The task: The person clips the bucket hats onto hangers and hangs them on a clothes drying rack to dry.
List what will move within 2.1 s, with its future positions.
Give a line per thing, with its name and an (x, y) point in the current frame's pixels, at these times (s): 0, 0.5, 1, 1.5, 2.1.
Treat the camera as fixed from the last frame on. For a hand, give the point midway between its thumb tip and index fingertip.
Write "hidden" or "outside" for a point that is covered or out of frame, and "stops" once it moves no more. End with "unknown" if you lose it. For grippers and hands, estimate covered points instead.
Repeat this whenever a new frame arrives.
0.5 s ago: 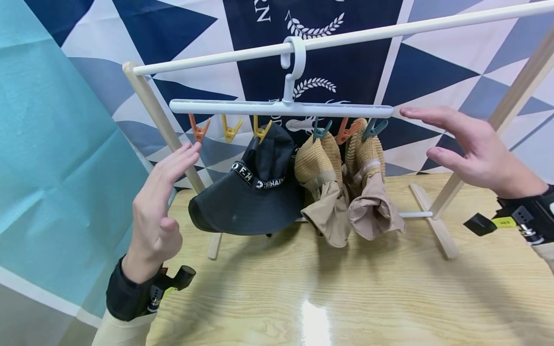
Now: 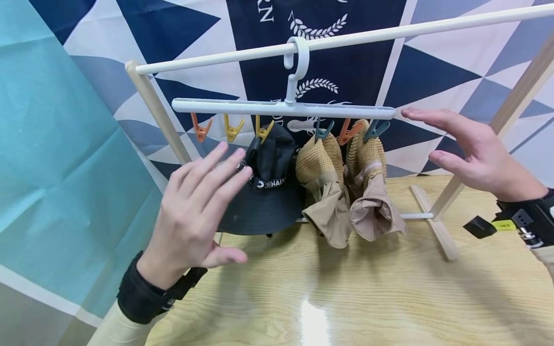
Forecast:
left hand: (258, 209) (294, 233) (306, 256) (304, 270) unknown
right hand: (428, 130) (430, 133) (435, 145) (437, 159) unknown

